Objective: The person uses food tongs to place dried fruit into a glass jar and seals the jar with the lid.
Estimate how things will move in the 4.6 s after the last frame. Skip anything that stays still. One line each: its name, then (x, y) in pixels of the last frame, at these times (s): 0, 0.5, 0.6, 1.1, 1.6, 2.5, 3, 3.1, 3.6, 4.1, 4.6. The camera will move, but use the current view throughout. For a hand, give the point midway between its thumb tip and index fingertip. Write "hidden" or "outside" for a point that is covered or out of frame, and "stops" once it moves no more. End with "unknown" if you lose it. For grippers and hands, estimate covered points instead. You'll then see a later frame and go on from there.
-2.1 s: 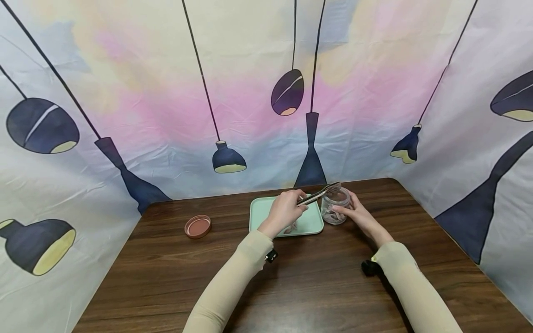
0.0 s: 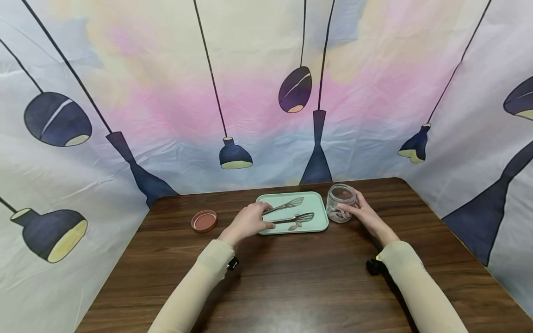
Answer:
metal food tongs: (281, 214) (280, 219) (279, 219) (279, 220) (281, 216) (278, 213) (274, 209) (273, 208) (271, 212) stops

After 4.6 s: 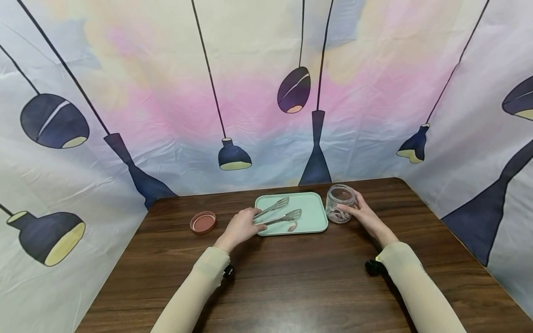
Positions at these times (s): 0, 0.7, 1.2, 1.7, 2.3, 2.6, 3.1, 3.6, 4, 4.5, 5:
metal food tongs: (270, 215) (269, 216) (269, 217) (268, 217) (267, 198) (270, 193) (288, 184) (308, 180) (316, 189) (318, 194) (317, 194)
dried fruit piece: (291, 216) (291, 216) (288, 212) (287, 211) (286, 190) (290, 184) (309, 175) (329, 172) (338, 183) (340, 189) (339, 192)
left hand: (258, 219) (257, 221) (258, 222) (258, 222) (256, 204) (259, 198) (279, 189) (297, 187) (304, 195) (306, 199) (306, 199)

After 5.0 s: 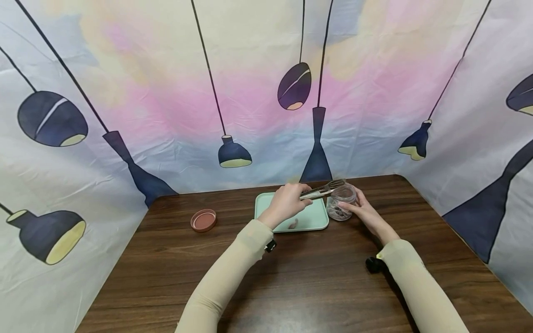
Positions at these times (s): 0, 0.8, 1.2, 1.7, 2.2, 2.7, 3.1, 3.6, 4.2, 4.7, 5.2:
metal food tongs: (318, 191) (306, 189) (281, 192) (274, 198) (271, 213) (270, 218) (267, 216) (268, 219) (269, 221) (269, 222) (263, 203)
dried fruit piece: (293, 225) (293, 225) (293, 225) (293, 225) (293, 225) (293, 225) (291, 219) (290, 218) (290, 217) (289, 216) (284, 195)
left hand: (307, 197) (294, 193) (271, 195) (260, 204) (258, 218) (256, 223) (254, 221) (255, 224) (257, 227) (257, 227) (251, 208)

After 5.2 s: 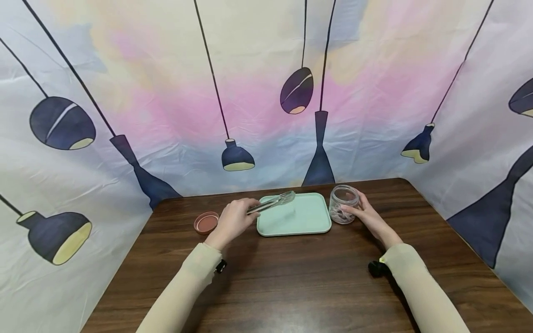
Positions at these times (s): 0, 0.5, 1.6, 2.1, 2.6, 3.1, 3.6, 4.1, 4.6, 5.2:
metal food tongs: (266, 205) (279, 195) (326, 180) (327, 185) (324, 192) (325, 192) (327, 191) (329, 191) (308, 183) (253, 176)
dried fruit piece: (286, 198) (301, 187) (352, 172) (351, 180) (345, 188) (345, 188) hidden hidden hidden hidden
left hand: (253, 210) (270, 199) (316, 185) (316, 190) (312, 196) (312, 196) (314, 195) (315, 195) (296, 187) (240, 183)

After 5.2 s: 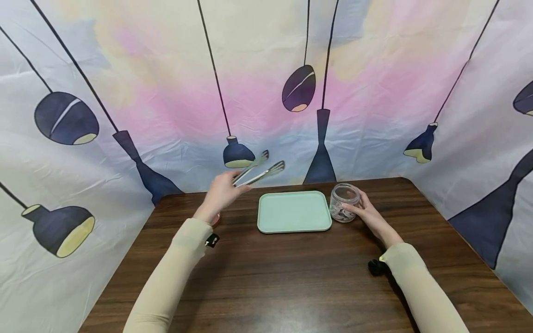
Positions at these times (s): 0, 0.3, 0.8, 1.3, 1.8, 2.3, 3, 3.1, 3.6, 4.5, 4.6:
metal food tongs: (254, 174) (223, 180) (221, 189) (229, 194) (237, 201) (240, 204) (242, 209) stops
left hand: (241, 180) (213, 184) (209, 194) (219, 198) (225, 206) (226, 212) (235, 218) (236, 218) (239, 218) stops

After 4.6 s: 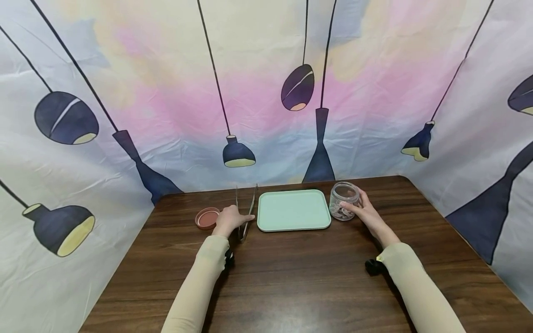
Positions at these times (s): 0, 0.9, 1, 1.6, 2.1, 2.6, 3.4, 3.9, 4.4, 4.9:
reddish-brown jar lid: (207, 218) (207, 218) (207, 218) (207, 218) (207, 218) (207, 218) (210, 216) (210, 215) (214, 206) (243, 194)
left hand: (240, 220) (239, 218) (238, 217) (223, 202) (208, 198) (194, 201) (204, 214) (204, 215) (207, 205) (239, 195)

